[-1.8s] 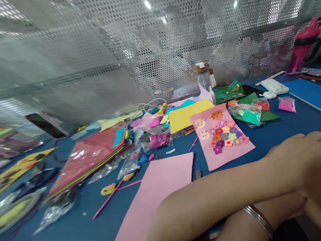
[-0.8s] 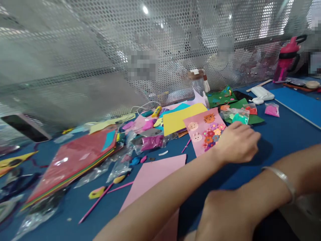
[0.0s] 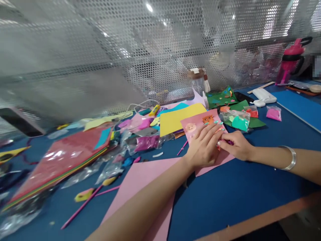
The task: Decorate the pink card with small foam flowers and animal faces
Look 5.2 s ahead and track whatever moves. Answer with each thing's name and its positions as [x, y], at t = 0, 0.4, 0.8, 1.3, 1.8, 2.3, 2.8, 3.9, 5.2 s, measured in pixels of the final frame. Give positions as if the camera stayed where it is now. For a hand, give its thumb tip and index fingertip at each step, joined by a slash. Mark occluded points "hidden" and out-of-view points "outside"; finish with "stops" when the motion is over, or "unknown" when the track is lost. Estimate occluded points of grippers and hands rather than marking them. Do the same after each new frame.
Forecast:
left hand: [218, 147]/[225, 132] [220, 145]/[222, 131] [222, 144]/[216, 145] [219, 145]/[215, 148] [227, 153]/[214, 151] [221, 148]/[212, 150] stops
right hand: [218, 143]/[225, 150] [220, 133]/[225, 141] [218, 135]/[222, 142] [217, 140]/[225, 146] [216, 139]/[228, 148] [215, 147]/[226, 154] [215, 139]/[222, 149] [218, 136]/[227, 146] [217, 140]/[229, 150]

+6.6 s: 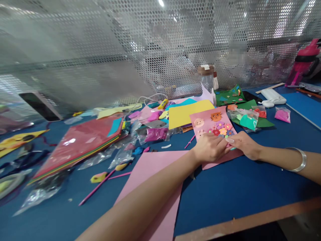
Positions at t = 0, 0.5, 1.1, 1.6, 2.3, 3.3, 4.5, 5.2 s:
left hand: [232, 147]/[222, 148] [230, 143]/[222, 146] [230, 142]/[220, 143] [228, 143]/[221, 147] [234, 145]/[221, 141] [227, 145]/[220, 149] [231, 145]/[223, 146] [229, 140]/[222, 143]
right hand: [226, 139]/[234, 151] [225, 135]/[231, 150] [225, 136]/[235, 147] [229, 131]/[235, 142] [229, 138]/[238, 146] [225, 140]/[234, 149] [227, 138]/[237, 150] [227, 135]/[236, 149]

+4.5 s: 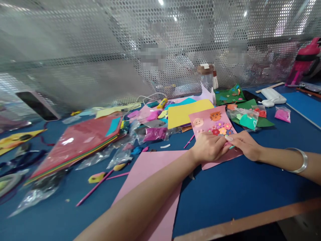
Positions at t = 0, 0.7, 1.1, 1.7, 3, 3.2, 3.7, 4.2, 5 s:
left hand: [231, 145]/[222, 146] [228, 140]/[221, 143] [237, 154]/[222, 145] [234, 148]/[221, 147] [228, 147]/[221, 150] [227, 147]/[221, 150] [227, 147]/[219, 149] [229, 144]/[222, 148] [231, 148]/[218, 148]
right hand: [227, 138]/[237, 150] [227, 135]/[236, 149] [227, 136]/[235, 151] [226, 138]/[230, 156] [227, 140]/[236, 151] [224, 141]/[237, 150] [224, 141]/[234, 150] [227, 136]/[236, 146] [226, 137]/[236, 148]

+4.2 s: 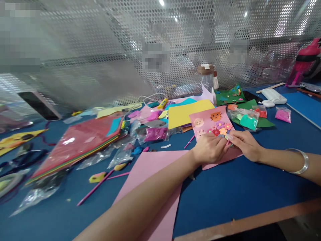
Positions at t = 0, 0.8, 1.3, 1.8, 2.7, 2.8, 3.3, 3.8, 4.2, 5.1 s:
left hand: [229, 145]/[222, 149] [231, 148]/[219, 148] [228, 148]/[221, 149] [227, 145]/[221, 149] [226, 146]/[220, 149] [226, 146]/[220, 149] [226, 152]/[221, 150] [229, 154]/[220, 152] [230, 152]/[221, 153] [228, 152]/[219, 153]
right hand: [227, 136]/[236, 146] [227, 138]/[236, 149] [224, 145]/[234, 153] [223, 147]/[233, 154] [224, 147]/[233, 154] [224, 146]/[233, 154] [223, 146]/[234, 154] [222, 148]/[237, 155] stops

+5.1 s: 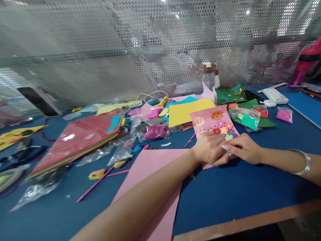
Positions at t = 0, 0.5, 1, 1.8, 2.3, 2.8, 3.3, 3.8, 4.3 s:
left hand: [229, 151]/[220, 152] [230, 151]/[220, 152] [230, 151]/[220, 152] [229, 150]/[220, 152] [226, 143]/[221, 149] [229, 138]/[219, 142] [234, 145]/[219, 146] [232, 147]/[217, 148] [231, 146]/[219, 148]
right hand: [224, 148]/[237, 156] [223, 147]/[235, 156] [223, 147]/[233, 157] [223, 146]/[231, 157] [227, 133]/[234, 144] [229, 129]/[233, 139] [226, 135]/[238, 145] [223, 150]/[232, 153] [223, 145]/[236, 154]

